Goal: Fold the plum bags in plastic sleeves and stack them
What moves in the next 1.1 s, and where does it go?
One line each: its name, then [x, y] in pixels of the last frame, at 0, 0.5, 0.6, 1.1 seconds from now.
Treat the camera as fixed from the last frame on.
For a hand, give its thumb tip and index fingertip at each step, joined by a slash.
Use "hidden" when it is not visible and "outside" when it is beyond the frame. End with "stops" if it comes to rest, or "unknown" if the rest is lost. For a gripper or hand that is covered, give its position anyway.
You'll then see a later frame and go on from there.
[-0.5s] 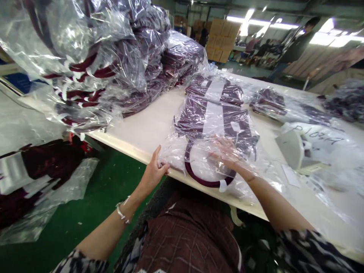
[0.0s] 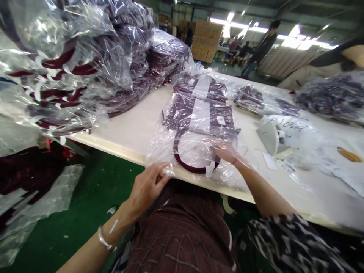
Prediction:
left hand: [171, 176]/[169, 164] [200, 168]/[203, 163] [201, 167]/[206, 162] [202, 172]/[200, 170]
right hand: [214, 153]/[207, 148] [205, 176]/[200, 176] [204, 177]/[197, 177] [202, 168]/[198, 169]

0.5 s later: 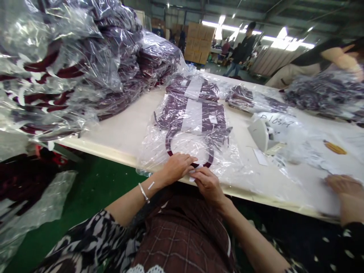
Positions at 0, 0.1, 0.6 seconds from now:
left hand: [191, 167]/[194, 161] [192, 166]/[197, 160] [194, 170]/[191, 169]
right hand: [196, 174]/[190, 174] [195, 175]/[188, 175] [192, 166]/[188, 167]

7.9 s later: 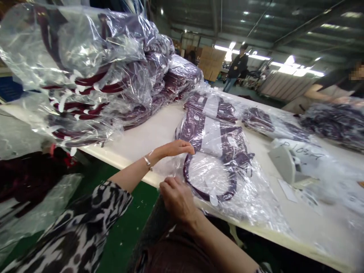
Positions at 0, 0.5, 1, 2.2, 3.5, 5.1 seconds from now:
plum handbag in clear plastic sleeve: [212, 149] [211, 145] [210, 148] [210, 146] [200, 148] [211, 156]
left hand: [191, 151]/[190, 156] [176, 146]/[174, 149] [180, 173]/[178, 175] [178, 151]/[178, 149] [176, 131]/[168, 135] [261, 147]/[255, 153]
right hand: [162, 187]/[162, 190] [205, 149]/[205, 151] [193, 167]/[190, 164] [198, 155]/[196, 159] [228, 138]/[229, 133] unknown

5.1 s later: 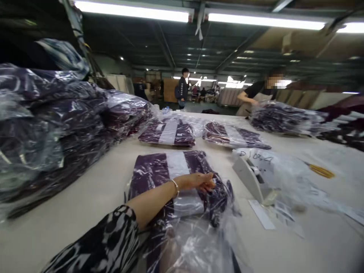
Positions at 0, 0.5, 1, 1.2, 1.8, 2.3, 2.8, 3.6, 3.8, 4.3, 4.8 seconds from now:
plum handbag in clear plastic sleeve: [181, 193] [182, 191] [171, 194] [170, 199] [165, 216] [165, 208] [163, 202] [170, 192] [173, 187] [173, 184] [175, 183]
left hand: [213, 178]/[211, 186] [135, 191]/[137, 198] [114, 220]/[114, 216] [80, 260]/[82, 256] outside outside outside [150, 200]/[147, 200] [159, 200]/[157, 198] [160, 195]/[158, 197] [160, 195]/[159, 197]

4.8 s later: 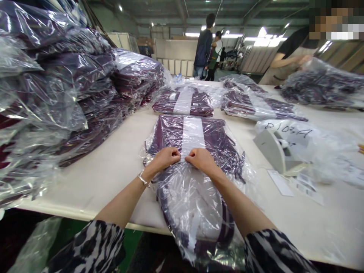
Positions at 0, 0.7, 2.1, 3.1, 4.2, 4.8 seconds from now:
plum handbag in clear plastic sleeve: [193, 149] [189, 151] [195, 154] [191, 151] [184, 152] [176, 156]
left hand: [179, 159]/[178, 160] [183, 158]/[177, 160] [181, 159]/[179, 160] [179, 159]/[178, 157] [153, 133]/[149, 128] [186, 182]/[186, 177]
right hand: [188, 159]/[189, 160] [272, 147]/[269, 145] [288, 171]/[294, 176] [190, 156]/[199, 141] [211, 164]/[212, 160] [213, 204]/[216, 211]

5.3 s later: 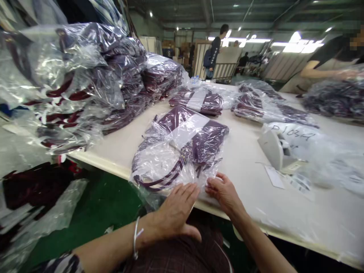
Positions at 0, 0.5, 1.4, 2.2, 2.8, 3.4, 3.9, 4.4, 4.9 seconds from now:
plum handbag in clear plastic sleeve: [183, 139] [181, 140] [174, 144] [171, 139] [172, 140] [172, 141] [171, 141] [157, 140] [159, 146]
left hand: [199, 236]/[201, 190] [154, 220]/[165, 207] [158, 215]/[167, 202] [141, 182]/[157, 176] [150, 180]/[152, 175] [152, 208]/[160, 207] [147, 224]/[156, 222] [144, 213]/[148, 210] [136, 230]/[147, 210]
right hand: [207, 177]/[215, 174] [221, 180]/[214, 167] [191, 212]/[177, 208] [171, 165]/[173, 167] [170, 167]/[172, 168] [171, 172]/[170, 174] [166, 180]/[160, 179] [149, 230]/[143, 200] [160, 221]/[147, 224]

